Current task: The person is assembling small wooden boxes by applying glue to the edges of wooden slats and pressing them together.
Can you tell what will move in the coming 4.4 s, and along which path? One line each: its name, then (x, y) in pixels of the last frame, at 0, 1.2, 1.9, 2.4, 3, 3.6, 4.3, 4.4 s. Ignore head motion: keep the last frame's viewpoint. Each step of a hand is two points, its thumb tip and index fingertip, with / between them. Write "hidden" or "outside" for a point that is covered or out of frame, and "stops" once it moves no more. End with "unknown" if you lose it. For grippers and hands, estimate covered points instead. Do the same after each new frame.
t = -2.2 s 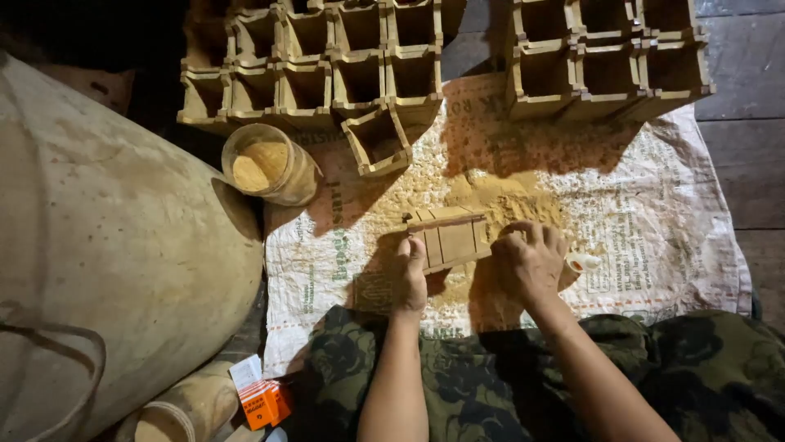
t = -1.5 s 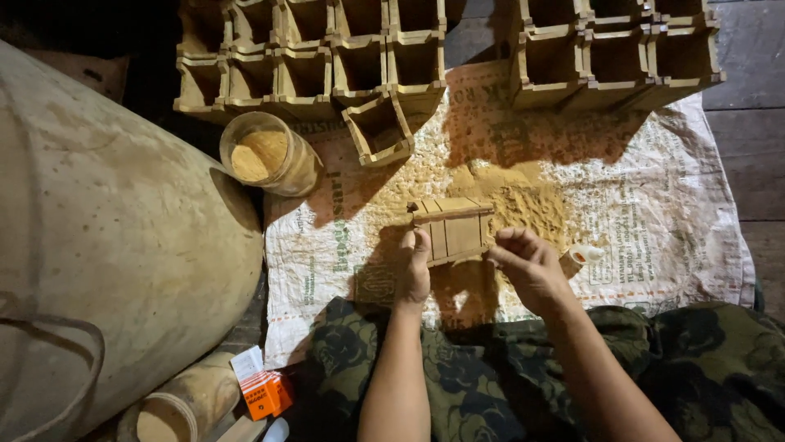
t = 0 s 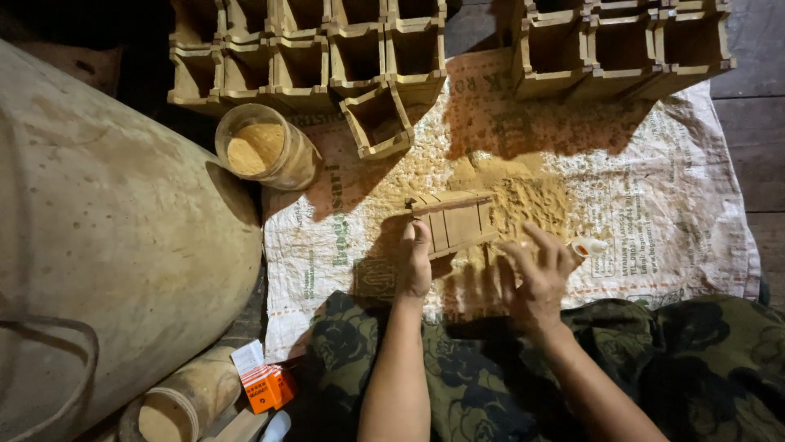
right hand: (501, 254)/(499, 245) (480, 251)/(467, 243) (490, 258)/(466, 250) (508, 218)/(507, 200) (476, 235)/(477, 237) (470, 263)/(454, 258) (480, 261)/(455, 252) (483, 259)/(459, 252)

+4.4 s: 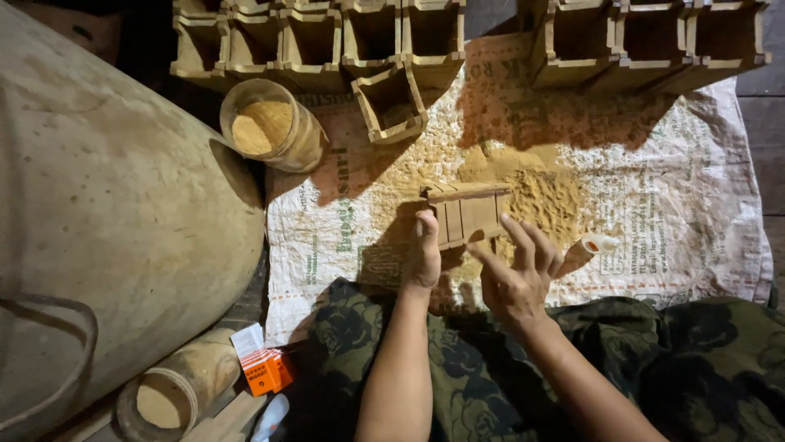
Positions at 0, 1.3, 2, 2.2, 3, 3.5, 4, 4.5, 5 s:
left hand: (425, 216)/(433, 210) (414, 214)/(432, 203) (412, 213)/(428, 200) (408, 218)/(430, 203) (432, 207)/(443, 199) (431, 200)/(448, 189) (428, 195)/(449, 179) (419, 214)/(444, 200) (429, 209)/(453, 203)
right hand: (493, 252)/(469, 244) (490, 254)/(465, 241) (516, 239)/(518, 228) (514, 235)/(519, 231) (470, 242)/(492, 215) (457, 246)/(480, 219) (525, 233)/(525, 215) (530, 223)/(532, 226) (465, 241)/(477, 227)

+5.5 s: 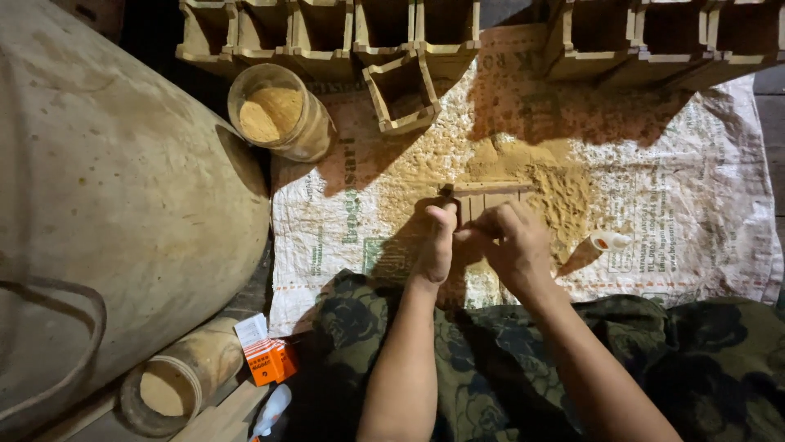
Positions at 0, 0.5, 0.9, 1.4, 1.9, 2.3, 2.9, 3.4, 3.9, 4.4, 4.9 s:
small grooved wooden box: (489, 210) (472, 201) (475, 205) (486, 207) (491, 213) (490, 215) (488, 215) stops
left hand: (443, 198)/(462, 192) (413, 206)/(436, 192) (405, 214)/(431, 194) (425, 212)/(449, 198) (435, 208)/(460, 194) (439, 202)/(468, 185) (428, 203)/(464, 185) (420, 209)/(444, 199) (421, 206)/(455, 189) (421, 208)/(451, 193) (416, 214)/(449, 195)
right hand: (468, 229)/(479, 222) (540, 223)/(542, 210) (519, 236)/(521, 233) (465, 244)/(470, 240) (471, 229)/(484, 217) (470, 228)/(492, 209) (472, 244)/(491, 220) (533, 209)/(538, 202) (488, 232)/(535, 205) (502, 238)/(542, 197) (532, 237)/(546, 198)

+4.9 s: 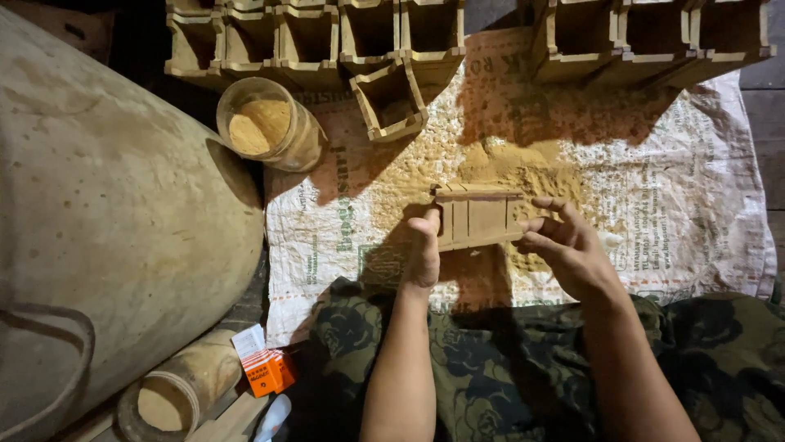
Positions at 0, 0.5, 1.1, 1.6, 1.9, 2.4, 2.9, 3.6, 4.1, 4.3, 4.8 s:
small grooved wooden box: (477, 217) (479, 217) (458, 204) (468, 210) (473, 213) (481, 218) stops
left hand: (409, 218)/(442, 198) (414, 223)/(441, 201) (401, 207)/(422, 178) (413, 215)/(432, 199) (418, 210)/(440, 192) (426, 211)/(450, 191) (424, 216)/(450, 196) (424, 222)/(451, 202) (424, 215)/(447, 197) (419, 224)/(448, 203) (416, 214)/(442, 197)
right hand: (525, 237)/(538, 198) (494, 241)/(536, 191) (532, 246)/(533, 232) (531, 225)/(534, 227) (477, 240)/(480, 238) (474, 246)/(502, 192) (466, 245)/(502, 187) (478, 230)/(507, 184) (497, 215)/(517, 181) (476, 238)/(498, 187) (497, 198)/(523, 176)

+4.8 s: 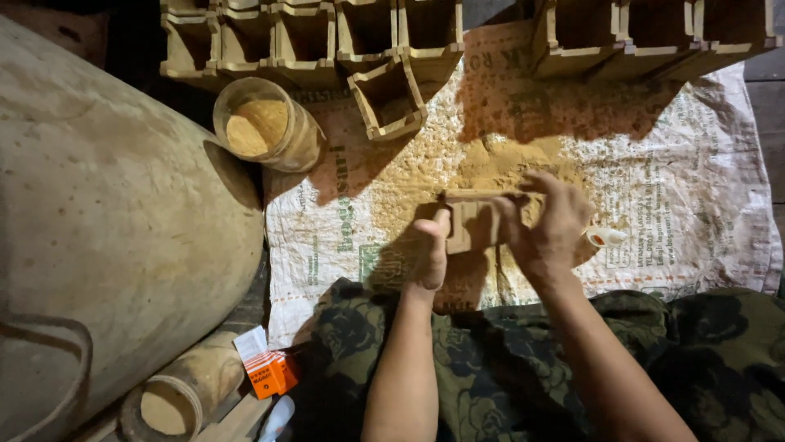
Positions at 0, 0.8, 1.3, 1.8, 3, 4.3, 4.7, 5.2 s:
left hand: (419, 213)/(444, 195) (413, 209)/(441, 192) (421, 198)/(452, 176) (414, 202)/(445, 181) (415, 204)/(442, 186) (417, 218)/(447, 200) (416, 201)/(444, 181) (424, 209)/(453, 194)
right hand: (501, 196)/(528, 174) (533, 231)/(525, 235) (490, 241)/(478, 237) (494, 254)/(475, 241) (532, 249)/(533, 245) (500, 211)/(499, 202) (536, 240)/(535, 227) (533, 226)/(537, 234)

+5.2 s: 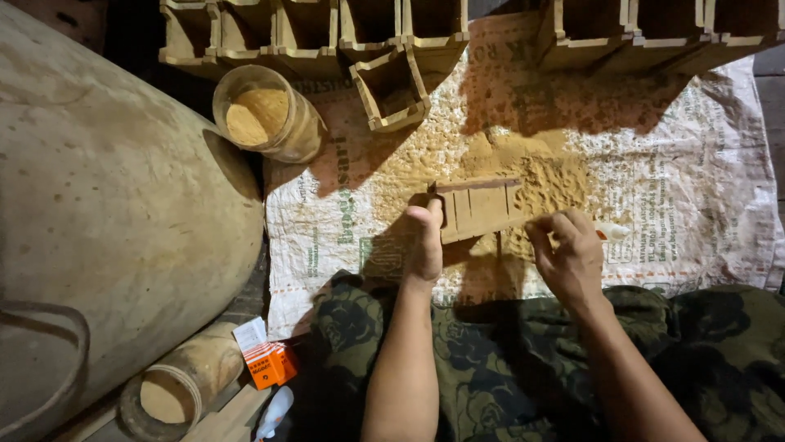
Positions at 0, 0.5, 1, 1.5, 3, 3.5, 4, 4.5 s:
small white glue bottle: (607, 232) (607, 232) (607, 232) (607, 232) (501, 257) (477, 261) (474, 263) (471, 264)
left hand: (421, 206)/(451, 191) (421, 213)/(448, 197) (441, 209)/(465, 191) (410, 209)/(442, 189) (399, 206)/(436, 178) (411, 201)/(446, 177) stops
right hand: (532, 223)/(535, 231) (474, 230)/(485, 225) (466, 244)/(483, 215) (562, 252)/(584, 269) (501, 264)/(504, 247) (490, 267)/(485, 257) (482, 269)/(478, 260) (485, 270)/(477, 264)

